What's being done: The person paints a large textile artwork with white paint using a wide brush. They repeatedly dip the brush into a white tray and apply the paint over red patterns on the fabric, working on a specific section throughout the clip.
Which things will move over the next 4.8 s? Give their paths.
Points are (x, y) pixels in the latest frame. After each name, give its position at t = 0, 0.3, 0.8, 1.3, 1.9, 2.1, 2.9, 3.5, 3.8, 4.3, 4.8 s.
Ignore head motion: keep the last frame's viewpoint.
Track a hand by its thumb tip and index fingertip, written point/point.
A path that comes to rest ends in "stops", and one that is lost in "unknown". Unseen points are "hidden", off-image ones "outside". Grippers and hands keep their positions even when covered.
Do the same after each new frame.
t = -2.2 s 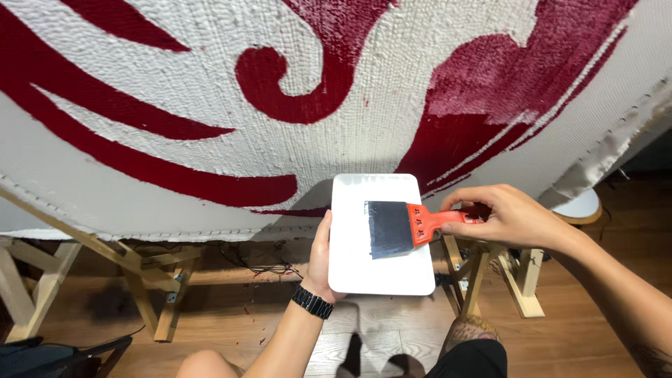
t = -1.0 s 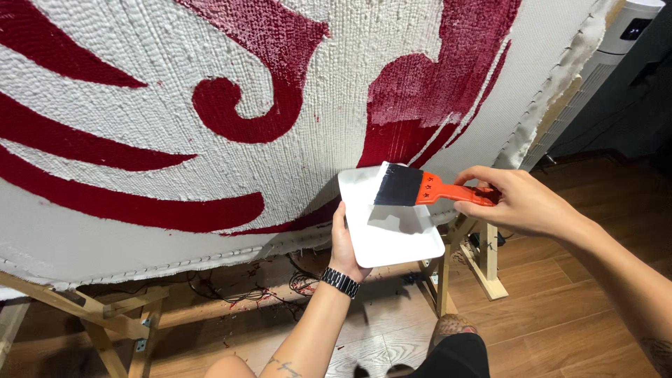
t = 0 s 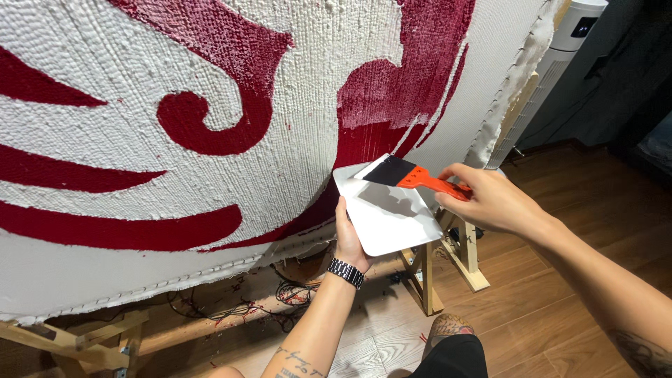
orange-handled scraper with dark blade: (417, 177) (404, 154) (401, 107) (415, 90) (391, 121) (398, 103) (387, 107) (421, 137) (400, 146) (394, 128) (418, 134)
right hand: (438, 199)/(440, 184) (421, 165)/(429, 162) (412, 98)/(429, 105) (436, 78)/(450, 80) (397, 115)/(412, 118) (408, 93)/(422, 98) (400, 97)/(409, 98) (458, 153)/(450, 133) (433, 165)/(423, 147) (426, 140)/(416, 130) (445, 148)/(438, 139)

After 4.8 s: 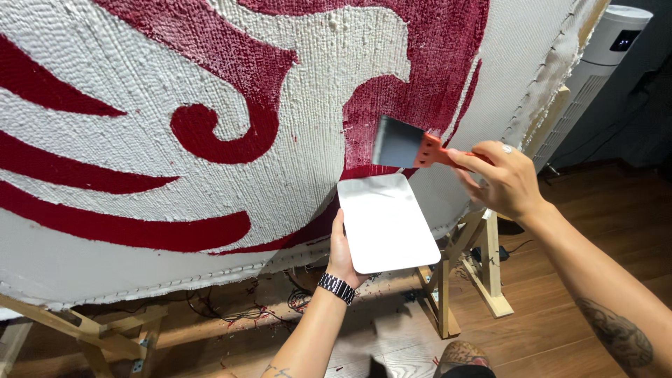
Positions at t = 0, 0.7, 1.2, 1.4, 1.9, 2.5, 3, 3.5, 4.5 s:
white rectangular tray: (387, 224) (388, 220) (391, 220) (391, 220) (393, 218) (395, 218) (408, 225) (424, 224) (433, 218)
orange-handled scraper with dark blade: (428, 151) (415, 141) (414, 130) (438, 130) (469, 138) (447, 151) (468, 165) (471, 216) (476, 191)
left hand: (341, 203)/(378, 206) (344, 201)/(379, 203) (344, 198)/(379, 199) (345, 205)/(381, 199) (348, 204)/(381, 196) (353, 200)/(385, 199) (366, 204)/(396, 206) (382, 204)/(412, 205) (392, 201)/(424, 201)
right hand: (457, 167)/(449, 157) (444, 155)/(435, 146) (446, 149)/(435, 138) (466, 146)/(458, 130) (494, 156)/(490, 137) (471, 173)/(465, 163) (494, 188)/(490, 175) (504, 225)/(491, 209) (510, 201)/(497, 186)

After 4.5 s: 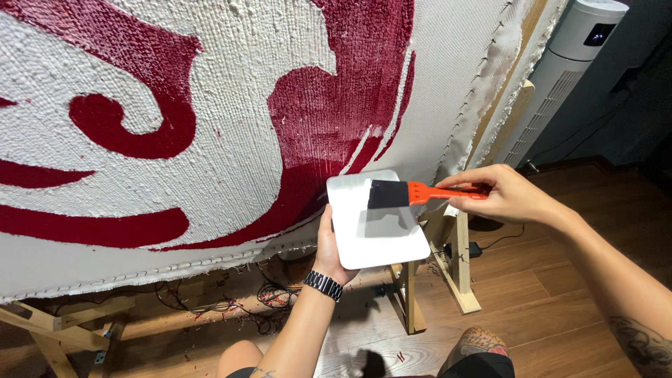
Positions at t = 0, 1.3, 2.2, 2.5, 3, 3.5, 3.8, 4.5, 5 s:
orange-handled scraper with dark blade: (419, 193) (434, 117) (424, 143) (414, 160) (402, 163) (411, 163) (420, 155) (419, 136) (393, 143)
left hand: (333, 201)/(369, 201) (334, 196)/(371, 193) (332, 192)/(366, 194) (331, 195)/(366, 198) (329, 198)/(362, 201) (324, 202)/(357, 204) (322, 199)/(356, 203) (326, 197)/(360, 199) (321, 199)/(355, 202)
right hand: (450, 205)/(440, 188) (469, 117)/(475, 141) (449, 145)/(459, 172) (442, 164)/(438, 182) (425, 170)/(421, 184) (434, 169)/(436, 186) (443, 160)/(444, 176) (446, 141)/(446, 158) (421, 150)/(420, 167)

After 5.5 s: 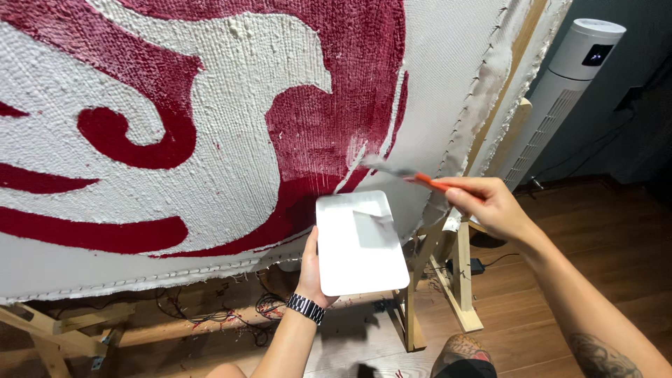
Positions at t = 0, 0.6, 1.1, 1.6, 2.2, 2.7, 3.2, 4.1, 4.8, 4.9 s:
white rectangular tray: (361, 244) (357, 252) (353, 251) (349, 253) (342, 259) (328, 265) (294, 270) (276, 273) (281, 275) (282, 275)
orange-handled scraper with dark blade: (420, 178) (375, 183) (404, 183) (385, 170) (394, 194) (370, 180) (362, 206) (345, 210) (379, 160) (391, 158)
left hand: (318, 222)/(353, 225) (317, 228)/(353, 233) (314, 229)/(348, 233) (308, 232)/(341, 233) (303, 240)/(338, 240) (287, 248)/(323, 247) (251, 258)/(288, 255) (231, 263)/(267, 254) (235, 266)/(272, 257) (236, 267)/(274, 258)
right hand: (448, 191)/(435, 185) (404, 196)/(394, 189) (429, 201)/(418, 192) (399, 198)/(398, 179) (403, 222)/(406, 200) (373, 213)/(378, 196) (365, 238)/(371, 222) (345, 240)/(352, 227) (408, 171)/(392, 164) (419, 173)/(403, 162)

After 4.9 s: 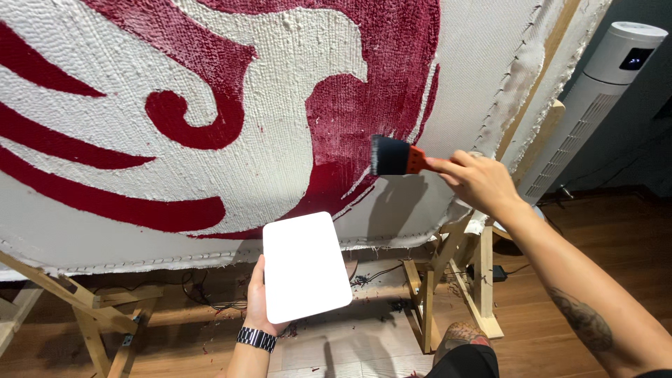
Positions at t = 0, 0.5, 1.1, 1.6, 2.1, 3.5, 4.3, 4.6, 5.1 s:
white rectangular tray: (306, 267) (315, 266) (328, 260) (337, 256) (347, 251) (355, 250) (345, 244) stops
orange-handled scraper with dark blade: (416, 160) (439, 169) (431, 168) (431, 166) (444, 158) (388, 239) (383, 217) (381, 219) (363, 183)
left hand: (263, 255)/(298, 250) (274, 253)/(307, 249) (287, 246)/(321, 245) (298, 240)/(332, 239) (308, 235)/(342, 234) (315, 230)/(350, 232) (306, 228)/(338, 227) (306, 228)/(339, 227) (304, 231)/(334, 230)
right hand: (443, 175)/(427, 164) (463, 188)/(450, 173) (447, 193)/(444, 174) (450, 192)/(447, 170) (465, 184)/(460, 164) (412, 249)/(401, 236) (409, 225)/(396, 216) (405, 227)/(392, 216) (382, 182)/(380, 188)

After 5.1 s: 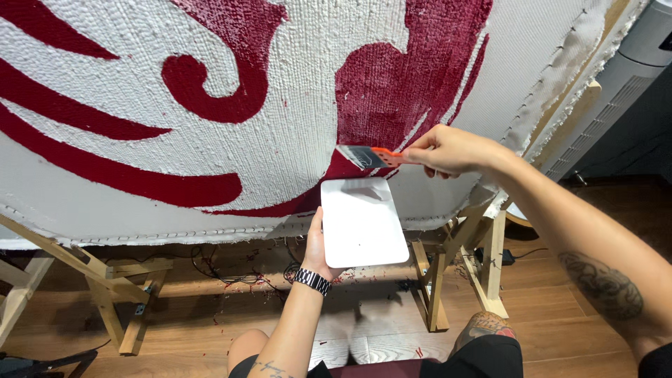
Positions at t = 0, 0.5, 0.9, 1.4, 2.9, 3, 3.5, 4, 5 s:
white rectangular tray: (363, 223) (361, 227) (359, 228) (351, 237) (356, 229) (359, 229) stops
orange-handled scraper with dark blade: (387, 158) (403, 157) (382, 173) (393, 177) (399, 164) (413, 163) (416, 170) (414, 175) (379, 168)
left hand: (323, 205)/(353, 205) (322, 209)/(350, 209) (323, 209)/(351, 211) (314, 214)/(345, 217) (320, 209)/(348, 212) (323, 208)/(351, 211) stops
right hand: (408, 156)/(405, 163) (428, 157)/(445, 174) (403, 172)/(410, 190) (414, 180)/(415, 199) (419, 169)/(424, 186) (432, 168)/(438, 186) (439, 174)/(440, 197) (432, 185)/(428, 202) (399, 171)/(400, 191)

